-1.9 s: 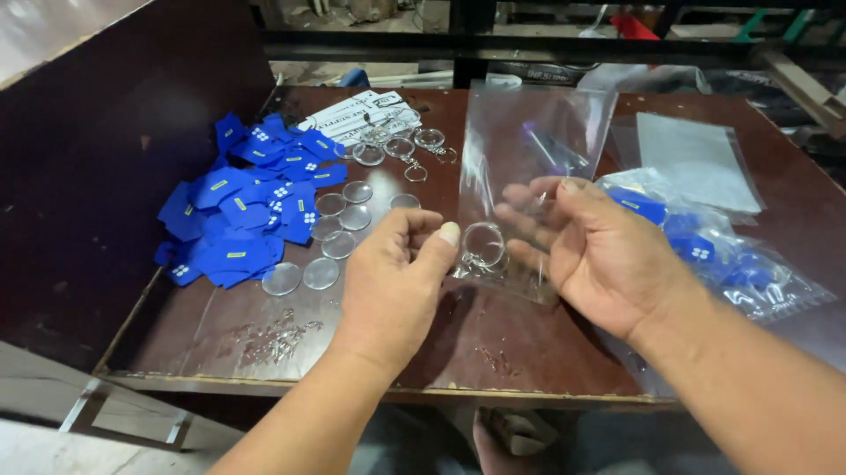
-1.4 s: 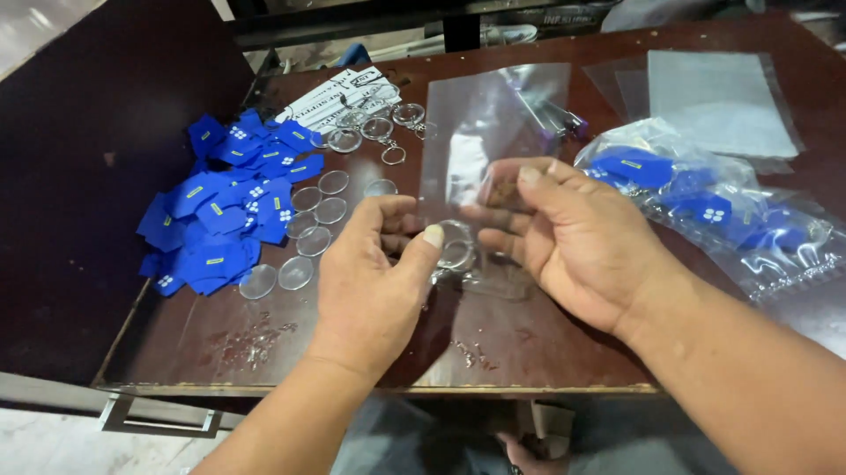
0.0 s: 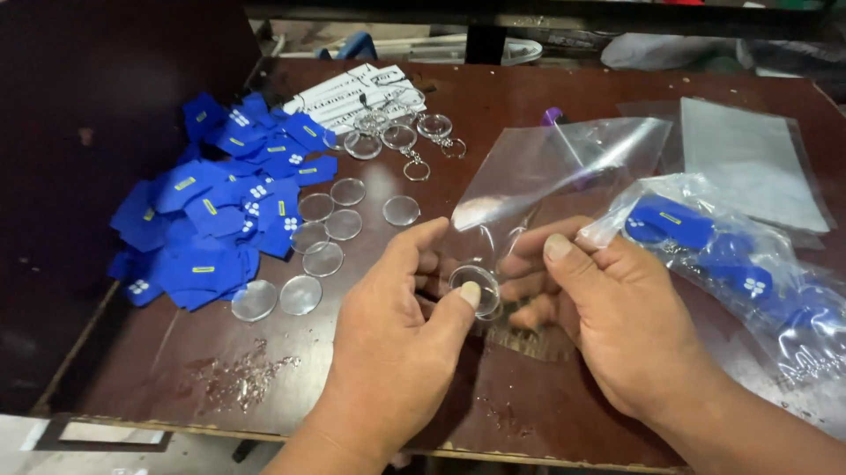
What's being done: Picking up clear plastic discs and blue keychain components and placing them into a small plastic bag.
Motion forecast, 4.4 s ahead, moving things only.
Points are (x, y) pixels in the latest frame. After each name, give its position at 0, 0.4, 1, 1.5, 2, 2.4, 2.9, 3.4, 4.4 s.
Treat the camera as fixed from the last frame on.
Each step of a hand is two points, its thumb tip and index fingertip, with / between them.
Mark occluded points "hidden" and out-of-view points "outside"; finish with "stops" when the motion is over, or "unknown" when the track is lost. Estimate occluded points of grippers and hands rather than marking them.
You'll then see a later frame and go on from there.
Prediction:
clear plastic bag: (542, 231) (533, 244) (543, 255) (529, 255) (529, 256) (519, 250) (517, 253) (541, 253) (513, 309)
clear round keychain with metal ring: (473, 290) (467, 299) (471, 306) (470, 310) (471, 310) (456, 306) (467, 307) (495, 312) (492, 351)
clear plastic disc: (309, 237) (309, 237) (309, 237) (309, 237) (309, 257) (299, 231) (446, 268) (498, 256) hidden
left hand: (465, 291)/(448, 225) (463, 301)/(441, 224) (455, 295)/(445, 238) (324, 264)/(302, 250) (327, 260)/(299, 243) (306, 224)/(298, 239) (458, 272)/(464, 270) (514, 254)/(503, 262) (510, 273)/(518, 288)
right hand: (548, 245)/(518, 249) (543, 253)/(523, 278) (535, 270)/(515, 274) (528, 280)/(510, 285) (531, 279)/(513, 284) (521, 278)/(505, 278) (533, 276)/(601, 173) (569, 244)/(555, 211) (515, 278)/(510, 268)

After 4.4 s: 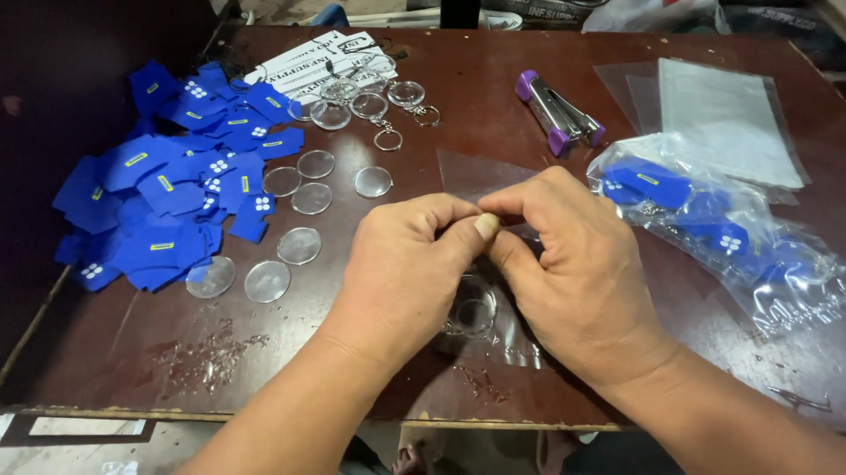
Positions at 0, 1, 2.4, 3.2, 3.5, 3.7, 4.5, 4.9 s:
clear plastic bag: (489, 261) (507, 256) (504, 271) (498, 293) (498, 295) (500, 296) (498, 294) (487, 267)
clear round keychain with metal ring: (468, 306) (469, 306) (467, 329) (460, 346) (461, 346) (459, 347) (459, 348) (451, 323)
clear plastic disc: hidden (519, 205) (566, 183) (549, 198) (558, 187) (575, 147) (514, 168) (508, 146)
left hand: (484, 224)/(495, 240) (447, 256)/(490, 176) (458, 214)/(475, 206) (457, 209)/(468, 221) (462, 213)/(466, 228) (462, 213)/(468, 227) (460, 211)/(464, 227) (457, 177)/(461, 193)
right hand: (488, 228)/(482, 217) (536, 204)/(528, 204) (570, 187)/(573, 185) (550, 193)/(540, 193) (565, 187)/(559, 182) (581, 146)/(581, 146) (524, 166)/(514, 160) (518, 144)/(512, 140)

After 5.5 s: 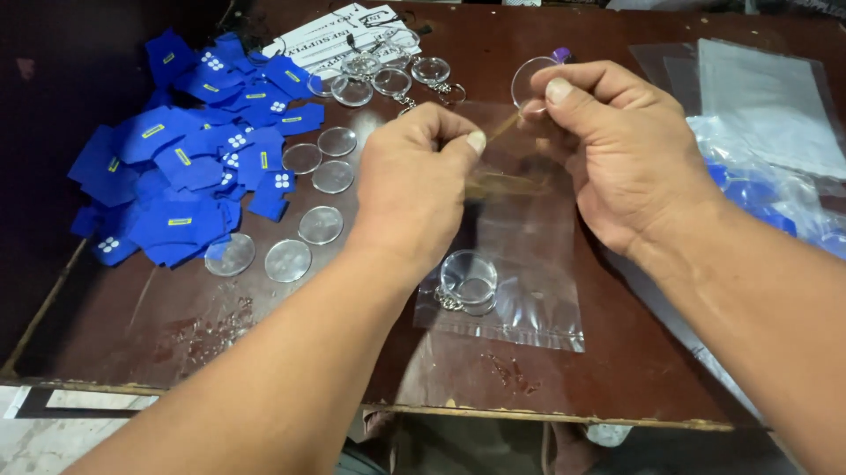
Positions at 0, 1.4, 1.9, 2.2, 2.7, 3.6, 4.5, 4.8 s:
clear plastic bag: (505, 227) (504, 213) (503, 214) (502, 207) (506, 202) (503, 212) stops
clear round keychain with metal ring: (468, 280) (469, 250) (467, 253) (468, 253) (468, 252) (468, 260) stops
clear plastic disc: (538, 84) (552, 85) (537, 100) (528, 134) (563, 256) (588, 252) (588, 105) (597, 112)
right hand: (545, 89)/(542, 86) (562, 87)/(557, 87) (544, 102)/(538, 99) (535, 119)/(528, 109) (606, 191)/(601, 159) (563, 258)/(582, 243) (597, 109)/(602, 99) (599, 122)/(608, 117)

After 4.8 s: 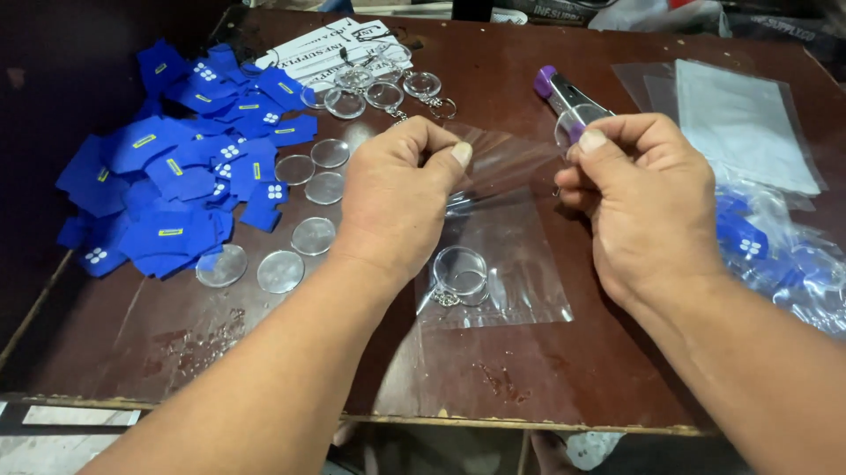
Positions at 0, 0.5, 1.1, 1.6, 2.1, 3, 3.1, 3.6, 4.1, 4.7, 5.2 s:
clear plastic bag: (494, 227) (490, 230) (491, 236) (493, 232) (487, 223) (479, 224) (477, 225) (504, 258) (502, 272) (505, 276) (506, 278)
clear plastic disc: (582, 129) (546, 116) (522, 133) (506, 156) hidden hidden hidden (402, 164) (402, 164) (402, 164) (432, 180)
left hand: (460, 154)/(460, 173) (469, 162)/(468, 171) (470, 164)/(472, 174) (464, 162)/(470, 170) (443, 143)/(446, 153) (433, 139)/(426, 161) (439, 142)/(426, 170) (478, 263)/(462, 277) (471, 261)/(453, 278) (467, 248)/(451, 267) (469, 249)/(454, 261)
right hand: (584, 138)/(593, 134) (558, 122)/(566, 123) (535, 133)/(534, 135) (528, 151)/(521, 151) (566, 136)/(558, 130) (501, 207)/(484, 204) (522, 193)/(499, 190) (538, 175)/(520, 164) (463, 178)/(442, 155) (453, 182)/(448, 166) (455, 184)/(434, 152)

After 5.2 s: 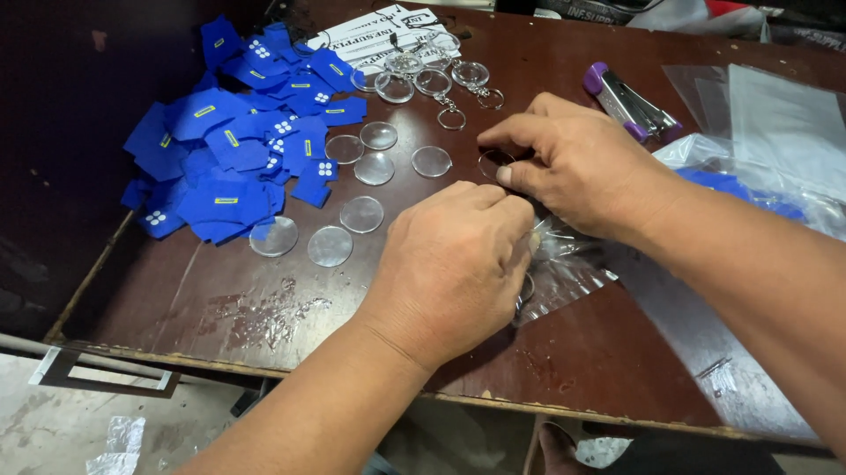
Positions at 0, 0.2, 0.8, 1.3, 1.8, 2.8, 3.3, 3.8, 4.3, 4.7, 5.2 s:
clear plastic bag: (559, 267) (558, 265) (534, 197) (528, 201) (534, 197) (535, 204) (534, 209) (537, 216) (538, 221) stops
clear plastic disc: (497, 162) (515, 165) (644, 151) (636, 154) (643, 178) (618, 173) (636, 152) (653, 100) (618, 109) (591, 132) (572, 151)
left hand: (522, 235)/(506, 246) (518, 234)/(500, 247) (472, 105)/(483, 131) (485, 143)/(488, 124) (476, 128)/(477, 130) (488, 130)/(492, 139) (490, 149)/(491, 147) (503, 165)/(503, 171) (510, 170)/(509, 178) (504, 168)/(502, 178) (503, 168)/(499, 178)
right hand: (503, 173)/(483, 140) (509, 179)/(516, 158) (603, 152)/(616, 147) (592, 157)/(615, 149) (590, 176)/(600, 175) (582, 173)/(591, 171) (614, 148)/(623, 142) (638, 110)/(646, 112) (612, 114)/(615, 117) (591, 128)/(594, 134) (570, 143)/(574, 145)

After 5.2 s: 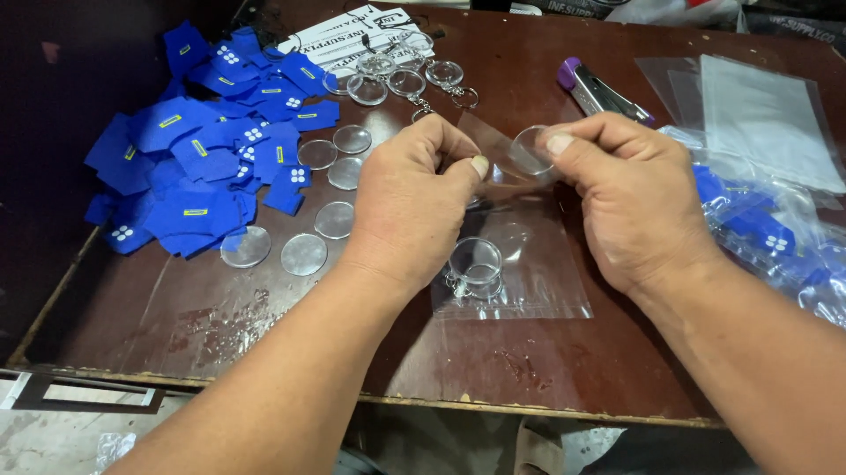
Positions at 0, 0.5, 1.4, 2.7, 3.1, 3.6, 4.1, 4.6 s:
clear plastic disc: (534, 150) (542, 132) (544, 126) (548, 119) (537, 125) (535, 128) (535, 228) (539, 237)
right hand: (543, 140)/(546, 141) (553, 128)/(553, 131) (560, 119)/(560, 123) (564, 113)/(565, 120) (552, 118)/(548, 125) (549, 121)/(545, 124) (542, 136)/(534, 122) (579, 170)/(598, 144)

